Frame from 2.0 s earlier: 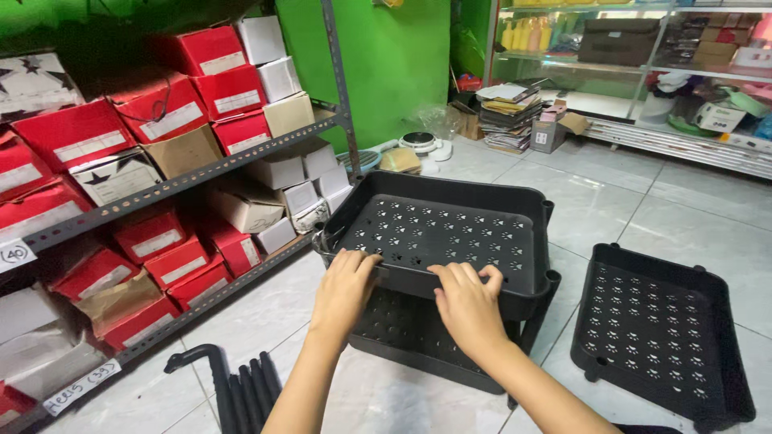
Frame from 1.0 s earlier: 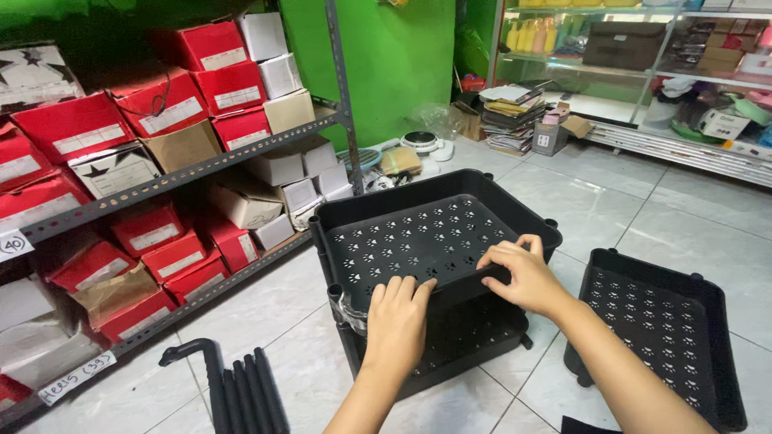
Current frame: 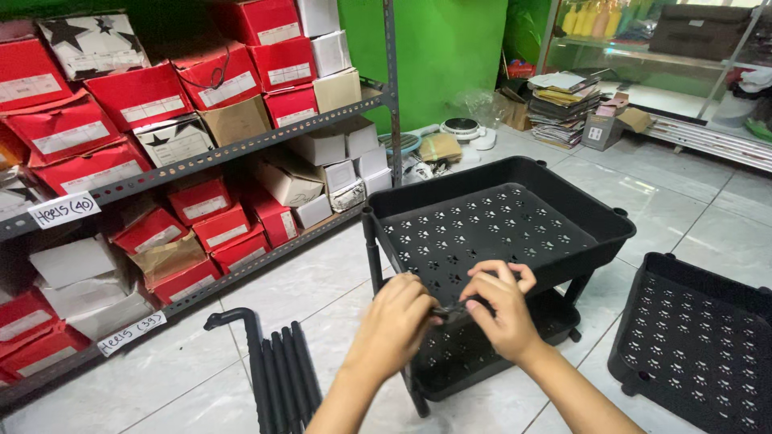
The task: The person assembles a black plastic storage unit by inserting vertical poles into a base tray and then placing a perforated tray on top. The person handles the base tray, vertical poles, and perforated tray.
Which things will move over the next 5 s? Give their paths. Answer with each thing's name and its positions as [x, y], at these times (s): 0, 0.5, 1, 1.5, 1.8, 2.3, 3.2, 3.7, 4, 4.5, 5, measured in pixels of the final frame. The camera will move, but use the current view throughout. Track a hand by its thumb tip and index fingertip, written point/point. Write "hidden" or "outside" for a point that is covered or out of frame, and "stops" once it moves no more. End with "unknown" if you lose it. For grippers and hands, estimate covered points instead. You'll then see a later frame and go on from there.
black plastic two-tier storage rack: [489, 247] [475, 247] [473, 248] [474, 249] [469, 247] [467, 248] [456, 250] [449, 249] [457, 250] [454, 252] [448, 249]
left hand: [437, 323]/[430, 306] [500, 328]/[491, 317] [455, 304]/[466, 280] [462, 314]/[453, 282] [459, 314]/[450, 285] [458, 313]/[449, 284] [484, 318]/[470, 290] [519, 309]/[504, 282] [448, 297]/[446, 279] [388, 299]/[391, 284] [389, 306]/[390, 285]
right hand: [467, 304]/[468, 303] [516, 285]/[515, 299] [533, 306]/[542, 290] [462, 349]/[495, 338] [460, 347]/[493, 335] [463, 327]/[465, 292] [482, 327]/[488, 300] [519, 314]/[525, 287] [517, 309]/[523, 293] [417, 301]/[404, 280] [424, 309]/[400, 279]

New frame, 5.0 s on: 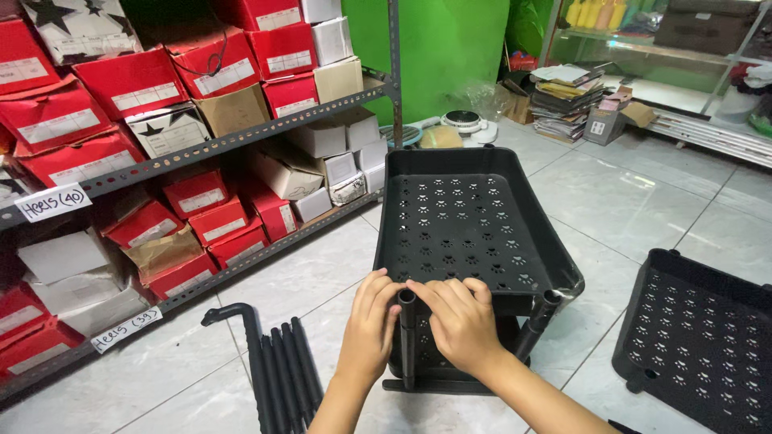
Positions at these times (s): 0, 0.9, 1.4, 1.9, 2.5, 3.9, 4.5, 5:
left hand: [399, 306]/[400, 284] [397, 307]/[398, 288] [503, 313]/[511, 288] [539, 304]/[540, 282] [541, 305]/[539, 281] [539, 317]/[539, 298] [539, 322]/[542, 303] [553, 317]/[535, 281]
right hand: [436, 309]/[411, 278] [430, 311]/[409, 279] [542, 283]/[529, 265] [564, 295]/[552, 285] [556, 298]/[550, 293] [553, 314]/[549, 292] [555, 318]/[554, 296] [570, 309]/[559, 263]

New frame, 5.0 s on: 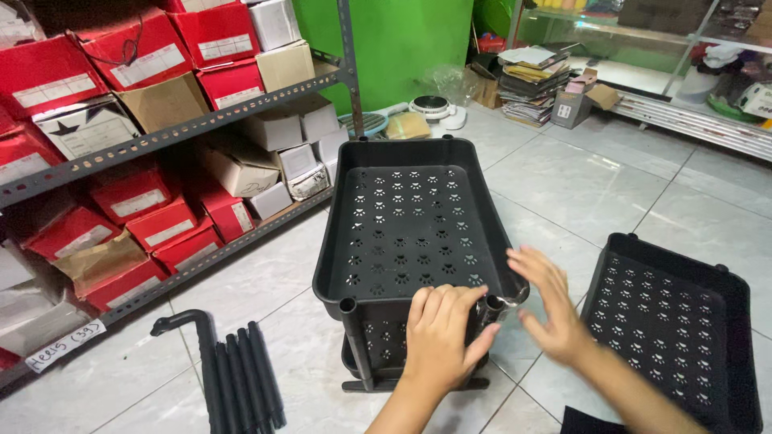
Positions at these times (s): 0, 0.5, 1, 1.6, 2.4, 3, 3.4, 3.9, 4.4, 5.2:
black plastic two-tier storage rack: [413, 247] [413, 252] [410, 256] [405, 253] [430, 260] [425, 253] [432, 256] [419, 261] [410, 259] [427, 255]
left hand: [497, 326]/[479, 289] [493, 329]/[474, 303] [417, 344]/[404, 316] [463, 326]/[448, 320] [393, 342]/[382, 332] [444, 301]/[442, 280] [420, 302]/[412, 298] [374, 294]/[367, 287] [412, 298]/[398, 285] [450, 303]/[431, 312]
right hand: [519, 312]/[507, 266] [498, 327]/[514, 305] [429, 346]/[456, 328] [470, 296]/[470, 271] [426, 320]/[443, 300] [476, 282]/[489, 263] [454, 296]/[474, 287] [460, 309]/[458, 277] [516, 319]/[523, 294] [456, 348]/[475, 326]

